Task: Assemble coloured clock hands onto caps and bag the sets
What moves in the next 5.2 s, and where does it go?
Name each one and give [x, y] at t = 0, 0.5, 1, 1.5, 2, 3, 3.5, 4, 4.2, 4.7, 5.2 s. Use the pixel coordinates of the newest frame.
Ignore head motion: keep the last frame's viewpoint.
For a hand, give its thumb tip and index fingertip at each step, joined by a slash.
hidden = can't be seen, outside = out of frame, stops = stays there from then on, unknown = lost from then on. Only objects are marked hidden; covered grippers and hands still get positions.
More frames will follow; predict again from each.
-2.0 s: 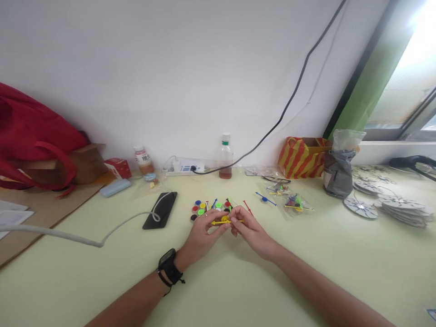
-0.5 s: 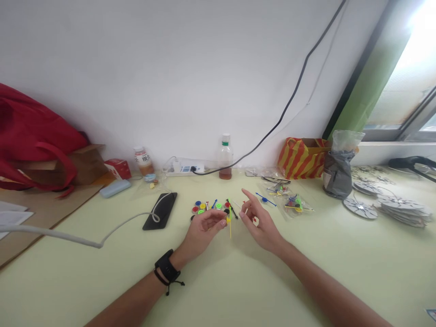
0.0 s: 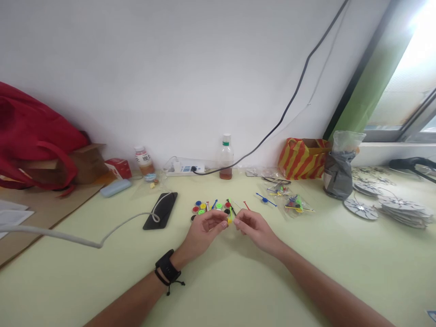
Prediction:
yellow cap: [229, 221] [230, 222] [228, 220] [229, 222] [231, 225] [230, 224] [251, 197] [257, 200] [260, 201] [266, 203] [266, 203]
yellow clock hand: [231, 222] [232, 225] [230, 222] [231, 225] [233, 225] [232, 223] [252, 197] [258, 200] [261, 201] [267, 204] [267, 204]
left hand: [228, 224]/[228, 218] [229, 226]/[230, 219] [227, 223]/[227, 216] [229, 225]/[229, 219] [230, 227]/[231, 221] [230, 228]/[230, 222] [225, 222]/[227, 220] [221, 223]/[225, 217] [224, 229]/[230, 213] [218, 223]/[224, 217] [220, 222]/[223, 219]
right hand: [234, 221]/[239, 228] [232, 223]/[236, 229] [240, 219]/[240, 236] [234, 221]/[244, 230] [236, 219]/[244, 229] [236, 222]/[236, 227] [255, 200]/[253, 201] [267, 208]/[267, 213] [267, 203]/[265, 208] [247, 218]/[242, 218] [254, 208]/[249, 207]

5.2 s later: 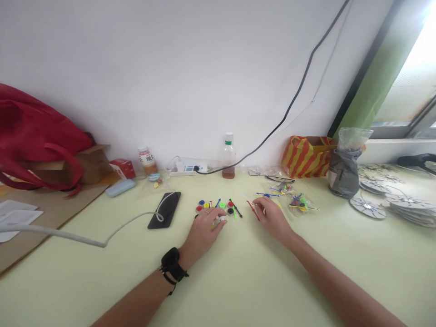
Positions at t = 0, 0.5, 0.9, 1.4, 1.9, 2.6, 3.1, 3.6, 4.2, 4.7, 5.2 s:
white cap: [223, 218] [227, 215] [229, 217] [230, 221] [230, 225] [231, 221] stops
white clock hand: [253, 210] [236, 215] [233, 220] [228, 225] [229, 228] [233, 224] [235, 226] [234, 226] stops
left hand: [224, 221]/[226, 218] [232, 223]/[229, 212] [232, 225]/[231, 216] [234, 228]/[233, 222] [233, 229]/[230, 228] [229, 222]/[229, 217] [230, 223]/[230, 218] [230, 222]/[229, 217] [230, 223]/[230, 218] [230, 222]/[230, 219] [234, 227]/[232, 223]
right hand: [257, 207]/[252, 206] [238, 220]/[238, 223] [236, 224]/[235, 228] [242, 226]/[240, 230] [240, 226]/[239, 230] [243, 221]/[236, 218] [237, 225]/[234, 220] [241, 220]/[252, 247] [239, 224]/[236, 215] [238, 223]/[244, 232] [237, 226]/[234, 227]

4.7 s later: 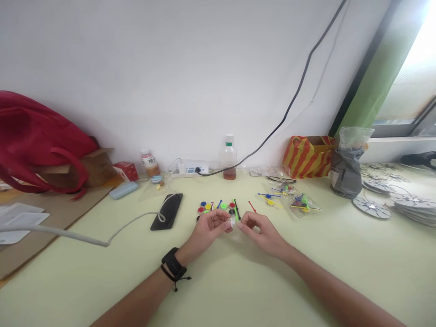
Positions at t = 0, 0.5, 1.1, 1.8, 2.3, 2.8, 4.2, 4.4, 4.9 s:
white cap: [232, 221] [234, 222] [269, 207] stops
white clock hand: [235, 223] [236, 223] [268, 207] stops
black cap: [232, 212] [232, 212] [232, 212] [226, 224] stops
black clock hand: [237, 209] [237, 209] [237, 209] [237, 209] [243, 214] [242, 220] hidden hidden hidden
left hand: [231, 223]/[231, 219] [235, 227]/[233, 223] [229, 229]/[235, 211] [229, 227]/[233, 227] [229, 229]/[234, 227] [231, 230]/[237, 224] unknown
right hand: [239, 224]/[245, 233] [238, 227]/[235, 227] [274, 209]/[274, 214] [247, 224]/[239, 218] [252, 219]/[241, 218] [249, 219]/[247, 224] unknown

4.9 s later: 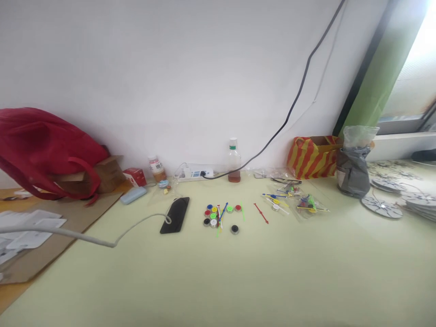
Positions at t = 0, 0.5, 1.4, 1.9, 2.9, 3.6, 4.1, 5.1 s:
black cap: [234, 229] [235, 228] [236, 225] [240, 230] [237, 223] [239, 226] [241, 227] [273, 207]
black clock hand: hidden [327, 191] [236, 226] [238, 230] [240, 224] [242, 227] [243, 226] [271, 203]

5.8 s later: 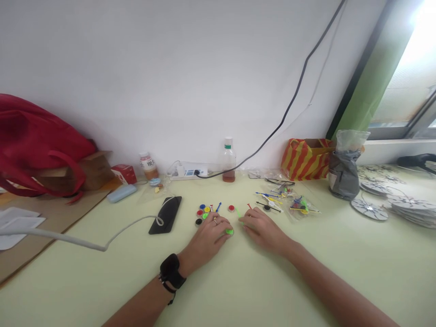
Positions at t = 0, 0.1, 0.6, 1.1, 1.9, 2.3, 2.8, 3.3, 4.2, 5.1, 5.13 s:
green cap: [229, 232] [228, 231] [222, 222] [228, 223] [231, 231] [234, 234] [231, 226] [231, 225] [233, 230] [270, 215] [269, 214]
green clock hand: [244, 226] [244, 227] [236, 225] [230, 228] [233, 230] [236, 231] [233, 232] [234, 233] [236, 235] [268, 215] [267, 214]
left hand: [229, 234]/[235, 234] [230, 235]/[233, 234] [227, 226]/[226, 221] [233, 233]/[231, 220] [233, 237]/[230, 234] [235, 238]/[232, 238] [232, 230]/[229, 224] [232, 230]/[230, 224] [234, 236]/[232, 229] [232, 236]/[235, 236] [232, 236]/[235, 236]
right hand: [246, 227]/[238, 227] [248, 225]/[240, 225] [247, 225]/[244, 229] [241, 224]/[234, 223] [238, 231]/[236, 227] [238, 229]/[236, 228] [246, 222]/[243, 202] [243, 226]/[238, 215] [235, 233]/[237, 235] [271, 215]/[270, 220] [271, 214]/[270, 219]

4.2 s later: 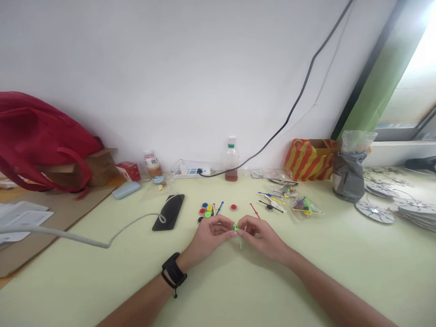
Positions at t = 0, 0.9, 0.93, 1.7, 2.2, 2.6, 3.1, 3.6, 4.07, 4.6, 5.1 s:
green cap: [236, 228] [272, 215] [272, 214] [270, 212] stops
green clock hand: [238, 233] [270, 215] stops
red clock hand: [255, 212] [255, 212] [255, 212] [250, 212] [243, 210] [244, 209] [245, 209] [245, 220] [243, 226] [249, 214] [239, 220]
red cap: [234, 207] [234, 207] [234, 207] [234, 207] [234, 207] [234, 207] [234, 207] [233, 217] [233, 229] [229, 223] [230, 224]
left hand: [236, 234]/[234, 227] [234, 235]/[237, 235] [234, 235]/[237, 235] [234, 237]/[238, 239] [235, 237]/[239, 239] [235, 236]/[239, 239] [236, 235]/[240, 238] [229, 229]/[234, 218] [234, 233]/[237, 232] [232, 228]/[234, 221] [236, 231]/[237, 222]
right hand: [237, 231]/[239, 234] [273, 215]/[272, 220] [274, 214]/[272, 219] [256, 216]/[254, 220] [247, 215]/[244, 217] [248, 214]/[245, 216] [248, 214]/[245, 218] [247, 226]/[245, 229] [248, 227]/[243, 232] [248, 211]/[246, 218] [239, 227]/[234, 223]

